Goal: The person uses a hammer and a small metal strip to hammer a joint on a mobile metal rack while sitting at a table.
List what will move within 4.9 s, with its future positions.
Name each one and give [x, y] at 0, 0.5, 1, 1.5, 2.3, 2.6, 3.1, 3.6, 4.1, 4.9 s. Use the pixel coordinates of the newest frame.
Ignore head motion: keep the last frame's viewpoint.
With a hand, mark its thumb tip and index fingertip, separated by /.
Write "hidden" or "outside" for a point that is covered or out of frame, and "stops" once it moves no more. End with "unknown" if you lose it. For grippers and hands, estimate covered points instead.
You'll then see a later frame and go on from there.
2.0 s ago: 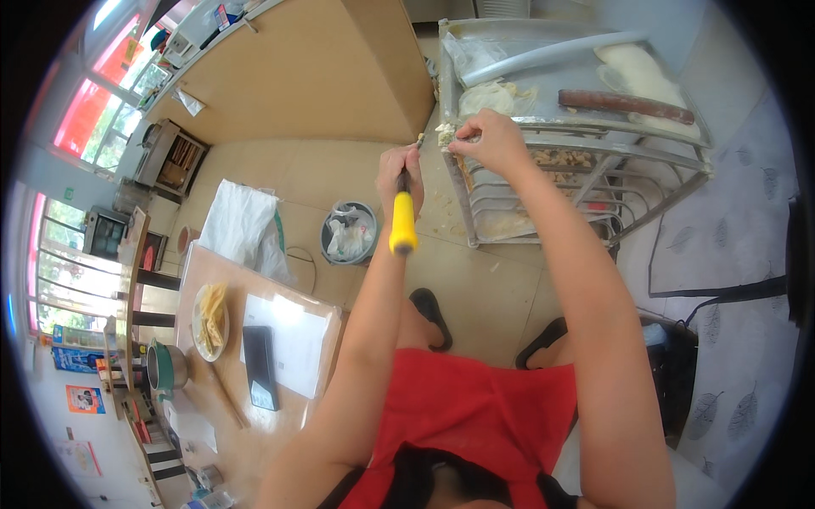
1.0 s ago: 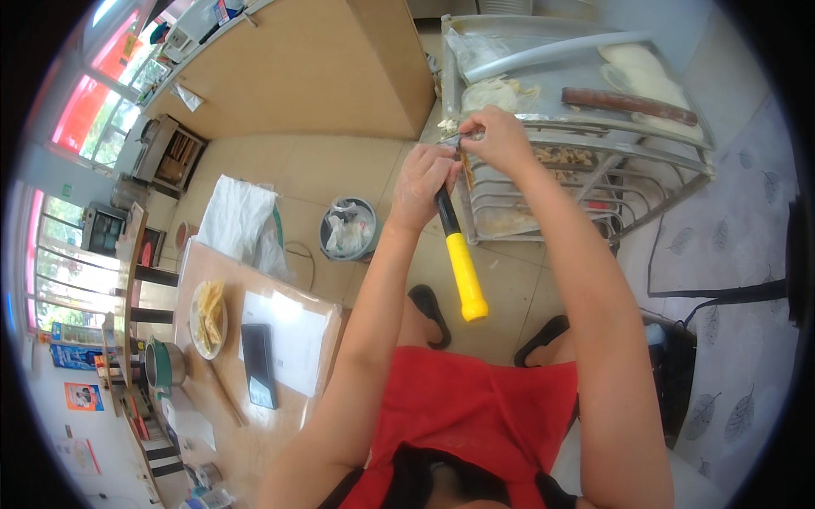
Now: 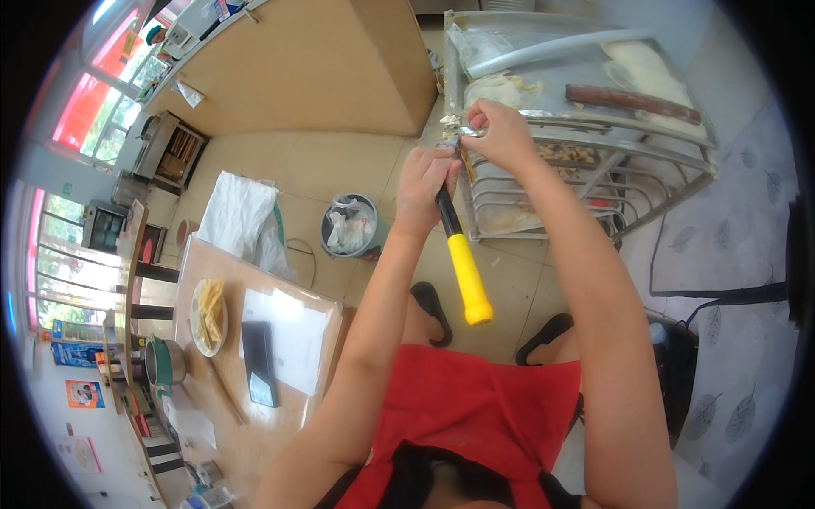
yellow and black handled scraper: [451, 223] [456, 224] [427, 221] [431, 178] [417, 189] [414, 143] [435, 168] [412, 164] [433, 107] [457, 41]
left hand: [456, 162]/[449, 165] [455, 161]/[450, 162] [432, 156]/[433, 161] [427, 138]/[425, 140] [438, 137]/[438, 139] [444, 122]/[442, 123] [448, 132]/[444, 133] [442, 117]/[443, 117] [451, 81]/[447, 82] [455, 46]/[452, 43]
right hand: [464, 138]/[475, 120] [464, 137]/[475, 121] [463, 141]/[475, 122] [460, 142]/[469, 122] [469, 139]/[472, 124] [480, 110]/[479, 102] [483, 117]/[493, 115] [476, 114]/[482, 109] [488, 102]/[491, 93] [500, 113]/[503, 104]

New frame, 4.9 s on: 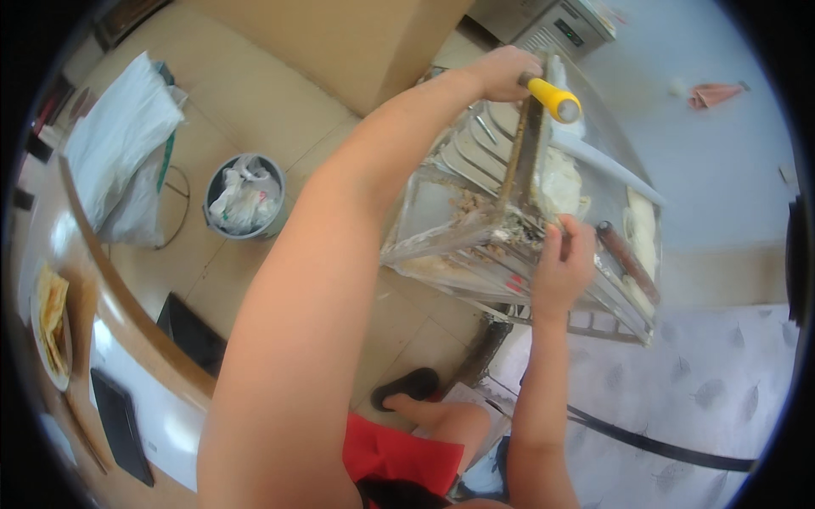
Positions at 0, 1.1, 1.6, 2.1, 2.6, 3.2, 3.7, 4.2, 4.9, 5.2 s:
yellow and black handled scraper: [537, 88] [383, 260] [374, 384] [367, 332] [348, 365] [348, 361] [353, 275] [494, 18] [469, 2] [442, 1]
wheeled metal tray rack: [528, 229] [528, 229] [528, 229] [528, 229] [528, 229] [528, 229] [528, 229] [527, 202] [504, 171] [505, 168]
metal tray with dough and rolling pin: [599, 191] [599, 191] [599, 191] [599, 191] [599, 191] [599, 191] [599, 191] [580, 160] [550, 116] [559, 104]
left hand: [531, 90]/[530, 84] [421, 203]/[409, 198] [408, 348]/[398, 345] [314, 394]/[347, 371] [353, 417]/[358, 396] [349, 414]/[344, 403] [387, 336]/[375, 333] [500, 58]/[489, 49] [468, 66]/[458, 60] [449, 64]/[441, 58]
right hand: [548, 226]/[558, 218] [534, 214]/[552, 196] [436, 309]/[444, 267] [477, 295]/[482, 275] [552, 328]/[528, 322] [594, 293]/[623, 286] [575, 278]/[621, 281] [553, 215]/[605, 220] [552, 191]/[592, 167] [553, 194]/[577, 149]

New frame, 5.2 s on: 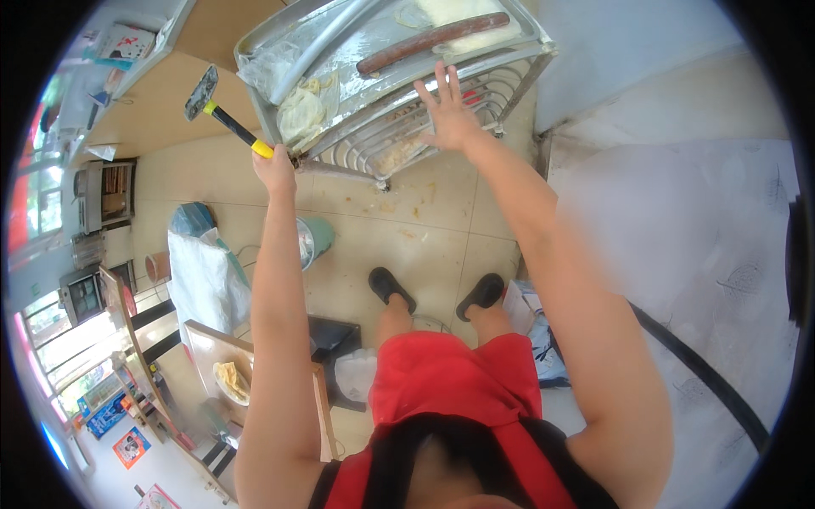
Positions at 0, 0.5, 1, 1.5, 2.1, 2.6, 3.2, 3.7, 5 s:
yellow and black handled scraper: [236, 127] [246, 139] [265, 138] [249, 193] [240, 224] [245, 253] [286, 58] outside [300, 1]
wheeled metal tray rack: [407, 117] [404, 104] [396, 70] [396, 70] [396, 70] [396, 70] [396, 70] [396, 70] [386, 44]
metal tray with dough and rolling pin: [376, 57] [375, 24] [370, 27] [372, 32] [367, 59] [358, 51] outside outside hidden
long roll of plastic wrap: [329, 38] [329, 38] [361, 35] [345, 28] outside outside stops
left hand: [280, 146]/[273, 147] [286, 153]/[275, 147] [293, 166]/[284, 157] [315, 202]/[299, 197] [303, 234]/[289, 228] [308, 267]/[292, 259] [351, 65]/[329, 66] outside [327, 3]/[320, 1]
right hand: [426, 135]/[415, 83] [429, 113]/[424, 70] [488, 48]/[484, 53] [481, 33]/[475, 35] [496, 65]/[498, 60] [477, 50]/[477, 43] outside outside outside

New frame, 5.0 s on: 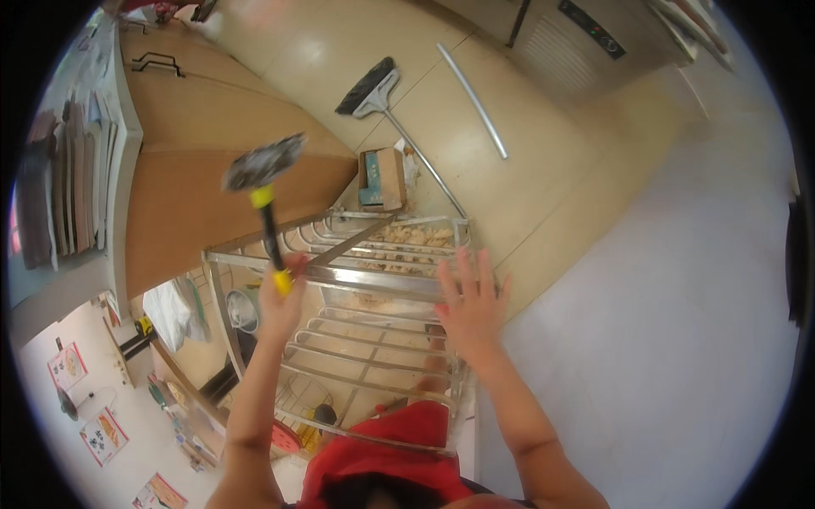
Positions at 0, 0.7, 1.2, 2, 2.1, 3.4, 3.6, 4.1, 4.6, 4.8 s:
yellow and black handled scraper: [271, 235] [216, 373] [214, 378] [243, 406] [243, 406] [265, 441] stops
wheeled metal tray rack: [357, 318] [352, 321] [304, 338] [338, 432] [339, 435] [287, 427] [288, 417] stops
left hand: [299, 279]/[295, 258] [234, 397]/[223, 384] [228, 400]/[226, 396] [260, 422]/[257, 417] [260, 421]/[258, 416] [268, 443]/[262, 437] [271, 440]/[265, 434] [277, 445]/[271, 436] stops
right hand: [437, 311]/[442, 260] [459, 289]/[461, 240] [299, 387]/[307, 375] [265, 406]/[284, 402] [264, 409]/[282, 404] [269, 441]/[277, 434] stops

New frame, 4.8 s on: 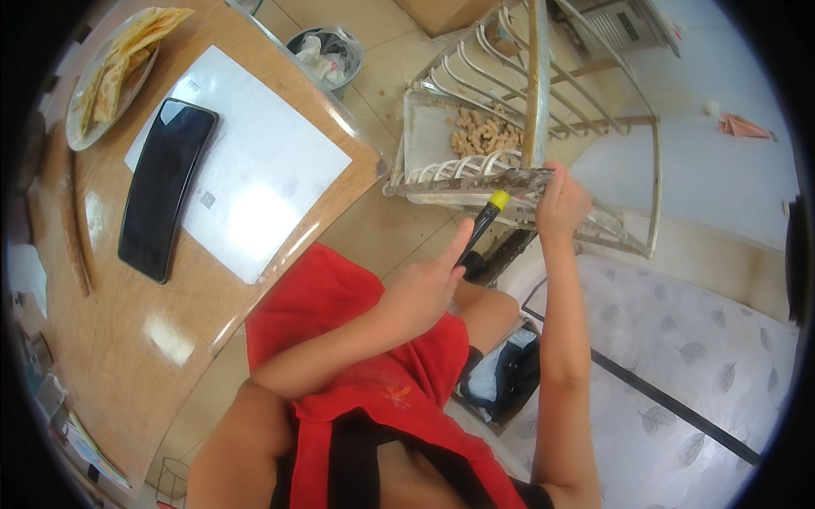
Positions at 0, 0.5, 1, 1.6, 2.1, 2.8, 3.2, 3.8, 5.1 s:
yellow and black handled scraper: [478, 232] [488, 176] [474, 205] [498, 145] [504, 101] [524, 73] [528, 61] [538, 41] [491, 22]
wheeled metal tray rack: [532, 134] [532, 134] [532, 134] [532, 134] [532, 134] [532, 134] [532, 134] [532, 134] [567, 127]
left hand: [456, 272]/[462, 220] [473, 210]/[478, 155] [455, 242]/[463, 193] [483, 188]/[485, 139] [494, 134]/[495, 94] [509, 95]/[516, 68] [514, 79]/[524, 56] [526, 53]/[532, 34] [498, 36]/[493, 32]
right hand: [555, 165]/[543, 168] [558, 161]/[547, 164] [561, 167]/[550, 168] [558, 168]/[548, 172] [562, 163]/[555, 166] [561, 169]/[552, 175] [555, 167]/[549, 170] [554, 171]/[546, 177] [541, 186]/[534, 189]

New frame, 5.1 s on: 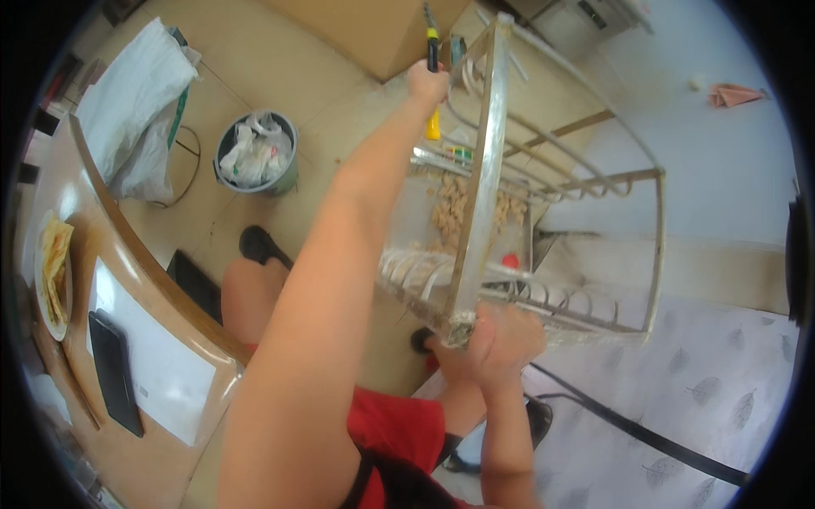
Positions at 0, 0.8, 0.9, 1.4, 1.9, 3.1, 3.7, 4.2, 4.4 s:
yellow and black handled scraper: [433, 61] [369, 227] [362, 251] [337, 260] [278, 216] [329, 146] [428, 11] [346, 87] [270, 118]
wheeled metal tray rack: [528, 204] [535, 226] [540, 225] [536, 244] [515, 236] [506, 241] [497, 239] [489, 228] [484, 228]
left hand: [444, 78]/[439, 73] [373, 228]/[376, 229] [369, 259]/[370, 245] [292, 301]/[359, 240] [237, 264]/[322, 192] [280, 180]/[371, 124] [394, 12]/[432, 10] [360, 99]/[392, 39] [291, 151]/[324, 88]
right hand: [481, 317]/[477, 313] [485, 293]/[484, 293] [489, 287]/[486, 289] [455, 277]/[473, 267] [413, 273]/[449, 270] [405, 286]/[447, 289] [401, 284]/[442, 299] [350, 239]/[399, 246] [344, 240]/[392, 244]

